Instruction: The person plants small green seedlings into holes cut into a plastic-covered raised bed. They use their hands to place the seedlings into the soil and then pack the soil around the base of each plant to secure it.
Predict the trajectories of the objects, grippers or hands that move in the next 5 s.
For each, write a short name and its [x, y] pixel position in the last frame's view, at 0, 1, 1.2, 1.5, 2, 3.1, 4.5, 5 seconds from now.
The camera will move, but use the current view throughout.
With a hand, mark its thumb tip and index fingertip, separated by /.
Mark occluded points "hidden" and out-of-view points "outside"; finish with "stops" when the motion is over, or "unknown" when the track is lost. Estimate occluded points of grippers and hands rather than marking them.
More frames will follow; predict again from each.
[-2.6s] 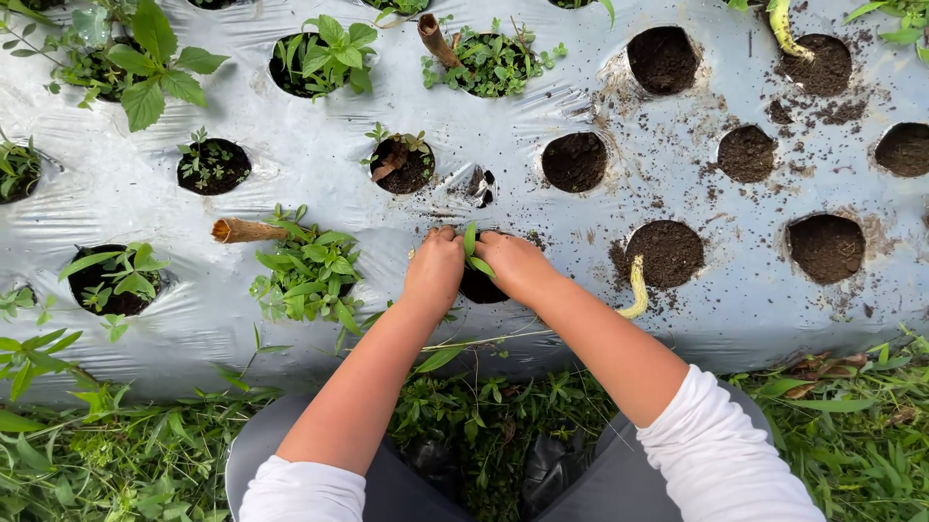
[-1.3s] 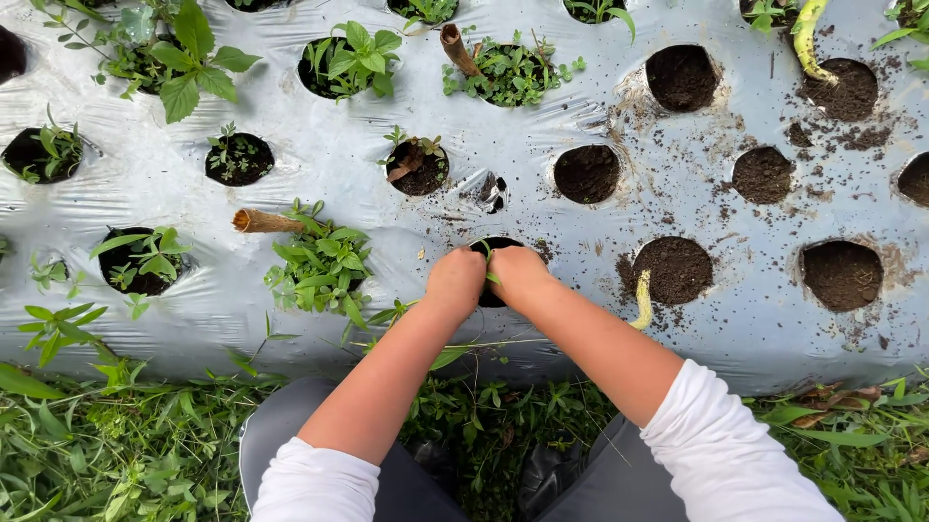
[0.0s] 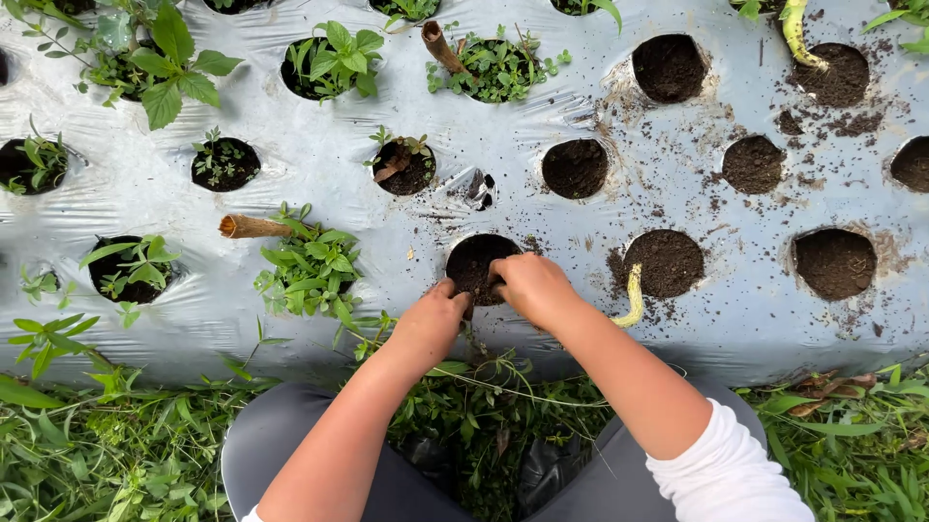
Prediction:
left hand: [450, 323]/[463, 302] [465, 314]/[457, 273] [471, 322]/[481, 299] [462, 278]/[473, 249] [484, 279]/[481, 252] [476, 281]/[481, 261] [381, 409]/[399, 393] [323, 377]/[324, 342]
right hand: [505, 290]/[499, 278] [533, 301]/[526, 281] [507, 288]/[497, 276] [506, 270]/[497, 262] [502, 236]/[483, 229] [502, 281]/[498, 265] [420, 398]/[425, 380] [330, 372]/[338, 353]

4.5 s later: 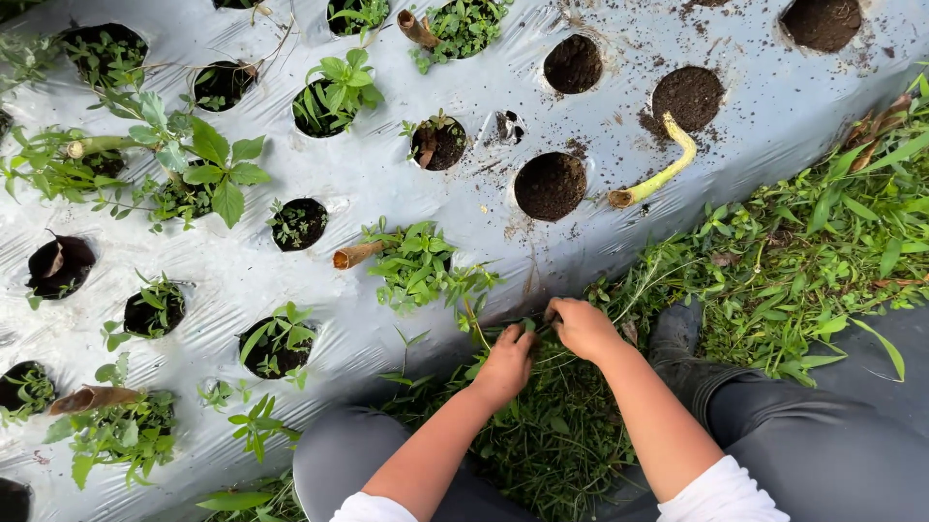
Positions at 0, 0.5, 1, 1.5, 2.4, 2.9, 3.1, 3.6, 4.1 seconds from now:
bunch of leafy green plants: [418, 264] [418, 264] [418, 264] [425, 244] [425, 241] [429, 248] [426, 249] [430, 247] [437, 246]
left hand: [528, 356]/[533, 335] [467, 358]/[449, 333] [431, 315]/[424, 297] [437, 289]/[425, 275] [434, 287]/[417, 267] [428, 279]/[423, 266] [426, 278]/[423, 270] [433, 291]/[428, 281] [450, 284]/[435, 280]
right hand: [556, 325]/[549, 311] [479, 338]/[473, 323] [470, 287]/[472, 252] [461, 249]/[461, 245] [472, 234]/[477, 229] [450, 291]/[458, 283] [452, 281]/[462, 273] [458, 279]/[463, 265] [462, 261]/[471, 248]

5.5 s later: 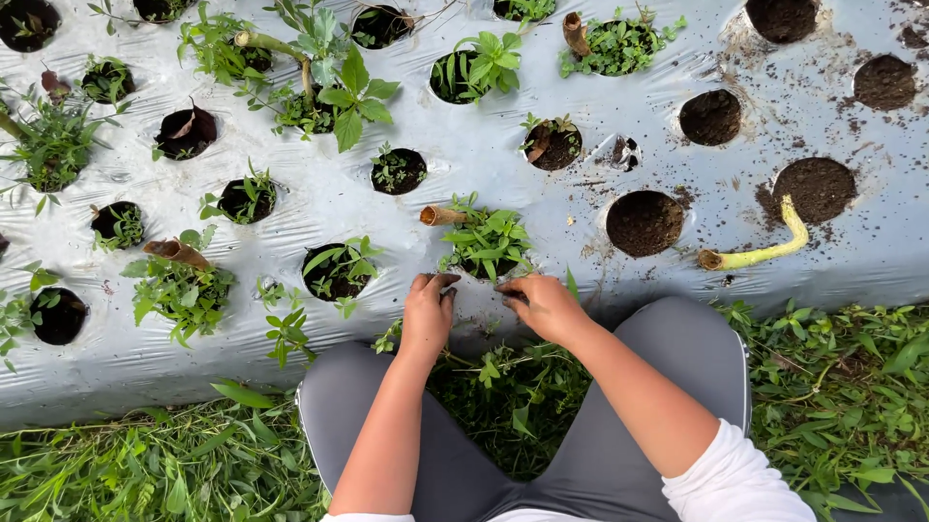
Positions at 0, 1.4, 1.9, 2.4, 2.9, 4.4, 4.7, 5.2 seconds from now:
bunch of leafy green plants: [488, 241] [490, 231] [486, 230] [490, 231] [500, 230] [510, 236] [503, 223] [538, 224]
left hand: [448, 295]/[455, 280] [486, 266]/[469, 241] [481, 261]/[472, 239] [479, 263]/[476, 240] [492, 261]/[476, 242] [490, 241]/[489, 225] [485, 257]/[486, 242] [483, 254]/[474, 232]
right hand: [508, 300]/[502, 288] [504, 258]/[506, 241] [511, 252]/[506, 243] [505, 268]/[503, 261] [550, 256]/[539, 254] [524, 261]/[534, 253] [512, 244]/[530, 211] [529, 245]/[531, 232]

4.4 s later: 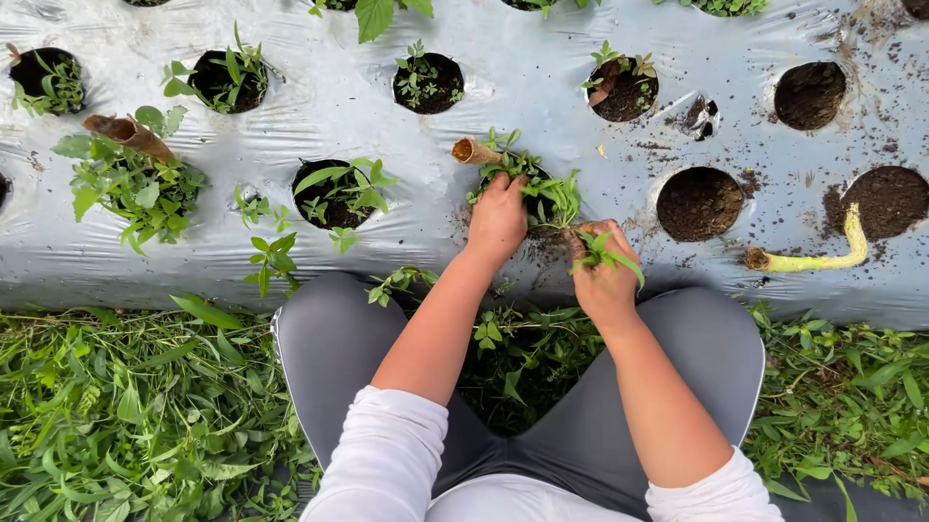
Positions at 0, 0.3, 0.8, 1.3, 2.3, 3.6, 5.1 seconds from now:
bunch of leafy green plants: [555, 206] [548, 187] [590, 197] [558, 203] [507, 183] [560, 184] [516, 180]
left hand: [521, 200]/[523, 181] [512, 218]/[517, 201] [511, 216]/[506, 188] [517, 226]/[520, 212] [470, 256]/[460, 231] [486, 205]/[494, 186] [494, 239]/[494, 217]
right hand: [566, 239]/[579, 232] [551, 213]/[580, 178] [569, 216]/[575, 203] [572, 227]/[574, 207] [497, 206]/[512, 183] [538, 202]/[547, 212] [544, 173]/[544, 162]

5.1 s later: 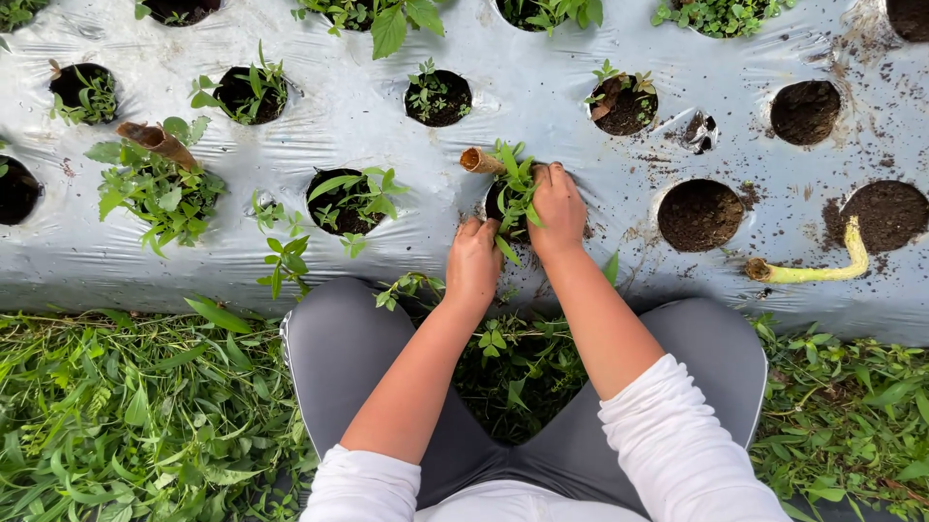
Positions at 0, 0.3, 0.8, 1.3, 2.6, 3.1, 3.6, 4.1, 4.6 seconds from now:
bunch of leafy green plants: [515, 188] [542, 197] [519, 187] [506, 186] [531, 186] [578, 206] [549, 199] [550, 197] [548, 189]
left hand: [494, 244]/[494, 224] [489, 214]/[497, 199] [500, 211]/[508, 202] [498, 229]/[497, 212] [510, 213]/[508, 190] [517, 183]/[520, 175] [504, 215]/[495, 188] [495, 222]/[493, 200] [499, 193]/[506, 181]
right hand: [542, 182]/[542, 172] [549, 204]/[545, 185] [546, 187]/[540, 172] [536, 171]/[539, 166] [548, 169]/[544, 161] [577, 214]/[582, 218] [561, 181]/[549, 181] [549, 207]/[547, 201] [547, 187]/[548, 197]

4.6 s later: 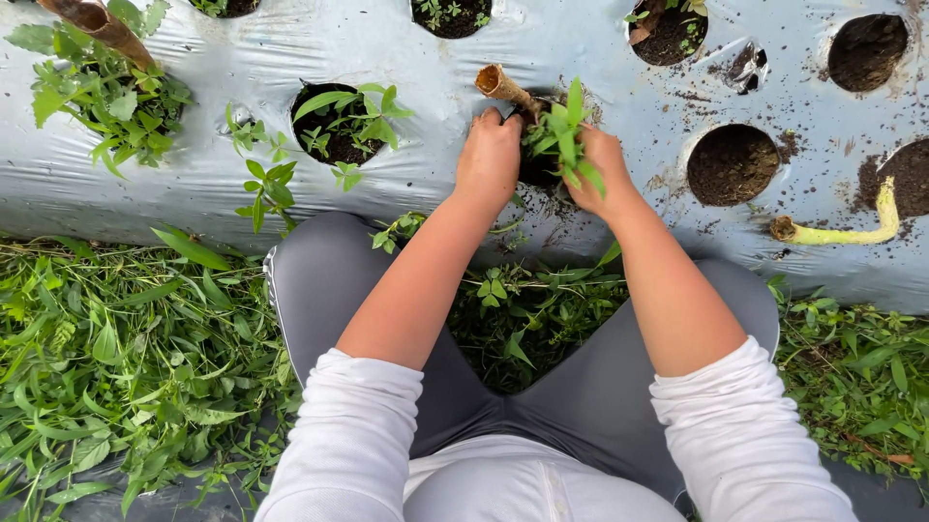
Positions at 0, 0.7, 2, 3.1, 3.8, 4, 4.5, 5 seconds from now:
bunch of leafy green plants: [563, 139] [543, 148] hidden hidden hidden hidden hidden hidden
left hand: [504, 140]/[513, 125] [509, 140]/[515, 127] [495, 154]/[504, 147] [470, 156]/[460, 121] [525, 198]/[543, 176] [563, 147]/[581, 138] [616, 20]/outside [607, 51]/[610, 29]
right hand: [562, 137]/[562, 148] [562, 134]/[553, 110] [566, 158]/[562, 147] [499, 137]/[500, 117] [642, 125]/[643, 113] [677, 57]/[673, 49] [694, 47]/[698, 29] [690, 15]/[690, 4]

